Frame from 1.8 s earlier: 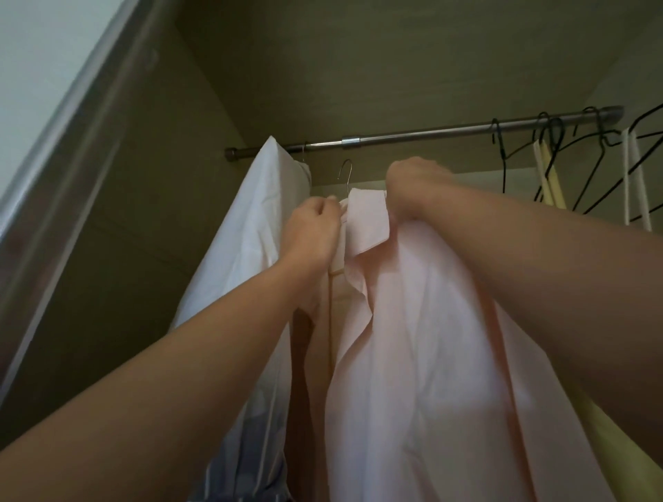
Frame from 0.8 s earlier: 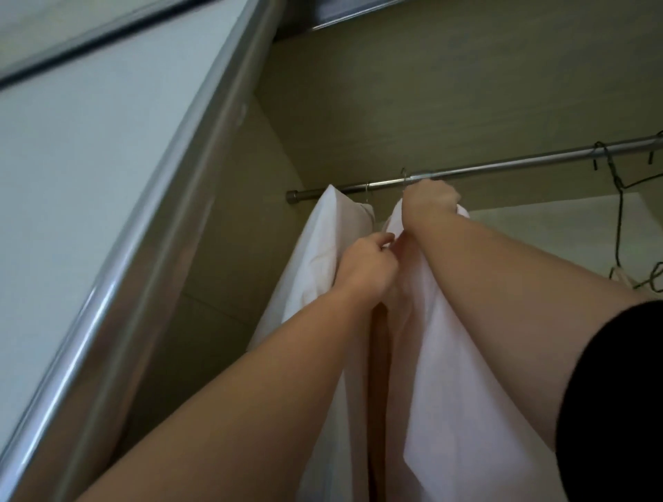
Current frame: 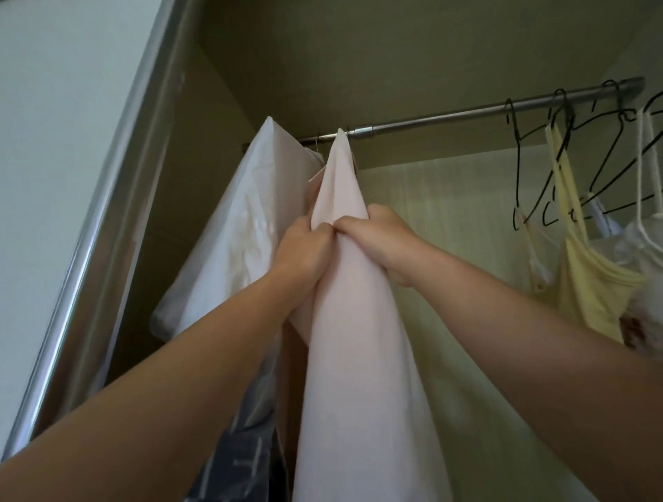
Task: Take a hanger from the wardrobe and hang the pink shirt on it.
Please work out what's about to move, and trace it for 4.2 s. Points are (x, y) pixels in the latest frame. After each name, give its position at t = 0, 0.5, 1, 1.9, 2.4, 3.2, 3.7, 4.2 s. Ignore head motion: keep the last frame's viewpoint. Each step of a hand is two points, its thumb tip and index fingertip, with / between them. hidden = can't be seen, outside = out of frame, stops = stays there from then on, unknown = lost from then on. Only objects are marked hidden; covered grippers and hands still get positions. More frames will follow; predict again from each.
pink shirt: (357, 342) (361, 393) (360, 456) (331, 415) (329, 393) (339, 394) (347, 455) (353, 418)
left hand: (322, 222)/(324, 215) (297, 292)/(313, 292) (299, 327)/(319, 363) outside unknown
right hand: (334, 221)/(339, 220) (326, 295)/(329, 295) (301, 355)/(286, 355) unknown

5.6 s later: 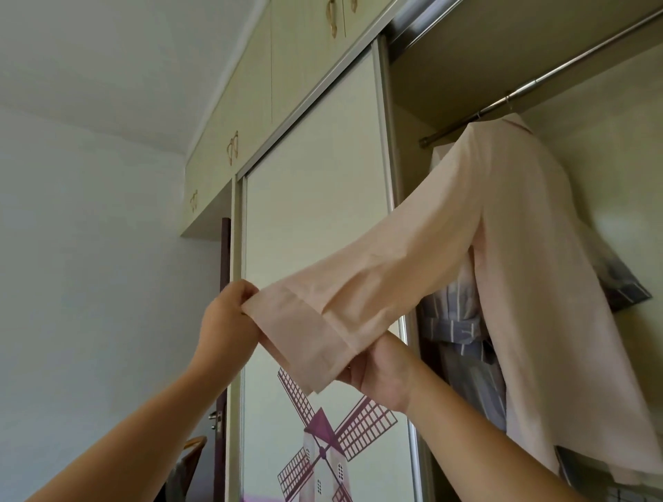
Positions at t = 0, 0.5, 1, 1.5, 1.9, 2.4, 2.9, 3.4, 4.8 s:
pink shirt: (513, 279) (524, 279) (518, 287) (532, 296) (553, 303) (584, 355) (584, 355) (584, 355) hidden
left hand: (253, 313)/(264, 309) (244, 282)/(264, 277) (236, 302)/(258, 299) (300, 358)/(327, 333) (461, 402)/(492, 397) outside outside outside outside
right hand: (322, 328)/(311, 324) (371, 283)/(360, 291) (337, 335)/(329, 335) (428, 341)/(430, 354) (512, 403)/(514, 422) outside outside outside outside

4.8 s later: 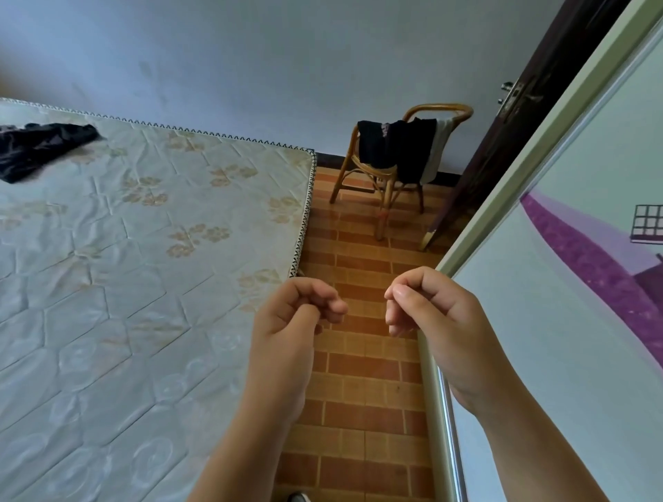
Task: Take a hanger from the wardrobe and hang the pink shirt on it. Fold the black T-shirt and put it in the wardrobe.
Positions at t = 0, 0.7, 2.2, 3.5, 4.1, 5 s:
black T-shirt with cartoon rabbit print: (397, 146) (397, 146) (397, 146) (404, 142) (399, 135) (384, 97)
left hand: (312, 311)/(338, 299) (399, 163)/(421, 150) (405, 85)/(413, 80) (416, 123)/(410, 123) (412, 117)/(413, 117) (387, 74)/(384, 74)
right hand: (391, 286)/(378, 300) (451, 144)/(450, 144) (425, 76)/(422, 74) (427, 117)/(428, 121) (416, 112)/(415, 112) (382, 75)/(384, 73)

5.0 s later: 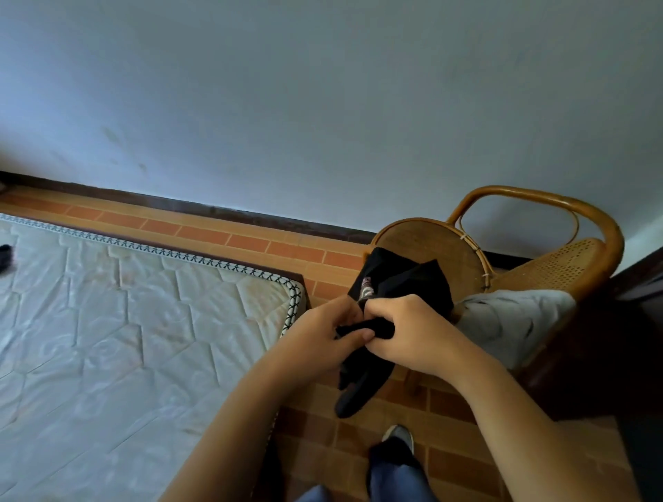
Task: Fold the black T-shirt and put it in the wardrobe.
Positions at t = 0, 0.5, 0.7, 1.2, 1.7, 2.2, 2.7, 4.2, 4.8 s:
black T-shirt with cartoon rabbit print: (388, 305) outside outside outside outside outside outside outside outside
left hand: (373, 329)/(366, 324) (251, 442)/(222, 455) outside outside outside outside outside outside outside
right hand: (358, 333)/(362, 336) (229, 480)/(219, 486) outside outside unknown

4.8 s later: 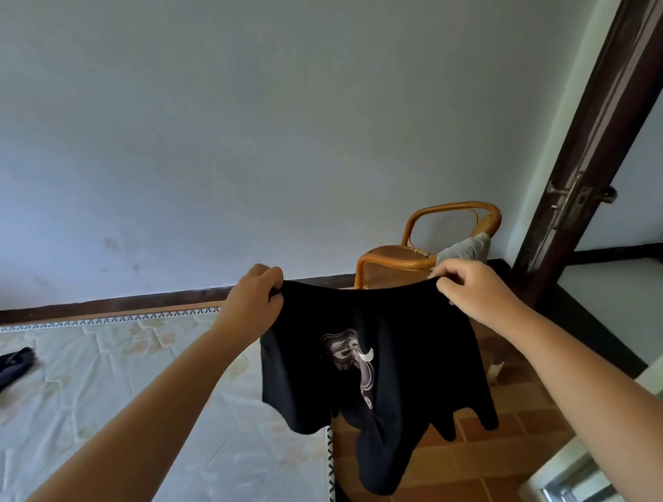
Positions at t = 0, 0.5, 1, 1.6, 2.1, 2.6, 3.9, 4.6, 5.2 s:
black T-shirt with cartoon rabbit print: (373, 362) outside outside outside outside outside outside outside outside
left hand: (273, 291)/(275, 290) (261, 424)/(259, 423) outside outside outside (42, 489)/(21, 471) outside outside outside
right hand: (432, 276)/(424, 281) (403, 424)/(399, 418) outside outside outside (189, 443)/(179, 426) outside outside outside

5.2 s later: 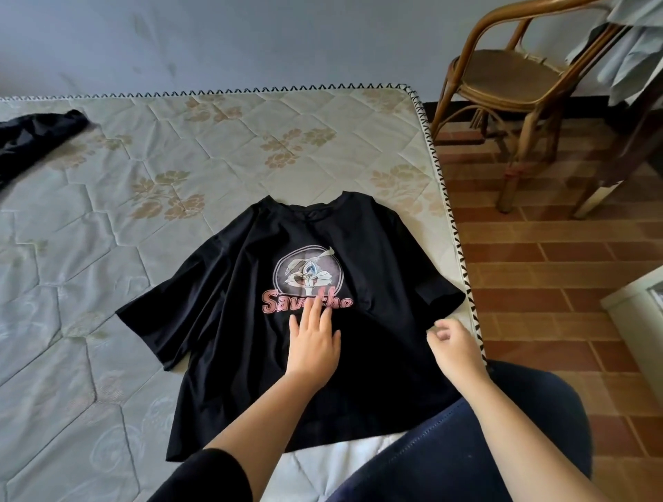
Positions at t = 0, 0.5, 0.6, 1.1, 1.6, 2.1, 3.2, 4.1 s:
black T-shirt with cartoon rabbit print: (309, 316) (311, 302) (314, 295) (318, 285) (335, 259) (323, 270) (331, 266) (329, 267)
left hand: (336, 325)/(326, 300) (368, 285)/(356, 262) (371, 281)/(358, 258) (398, 271)/(388, 247) (414, 242)/(407, 224) (425, 245)/(410, 224) stops
right hand: (430, 330)/(434, 320) (446, 260)/(440, 271) (469, 239)/(462, 250) (472, 230)/(496, 215) (511, 211)/(521, 189) (469, 234)/(461, 265) (420, 231)/(414, 217) (449, 232)/(452, 226)

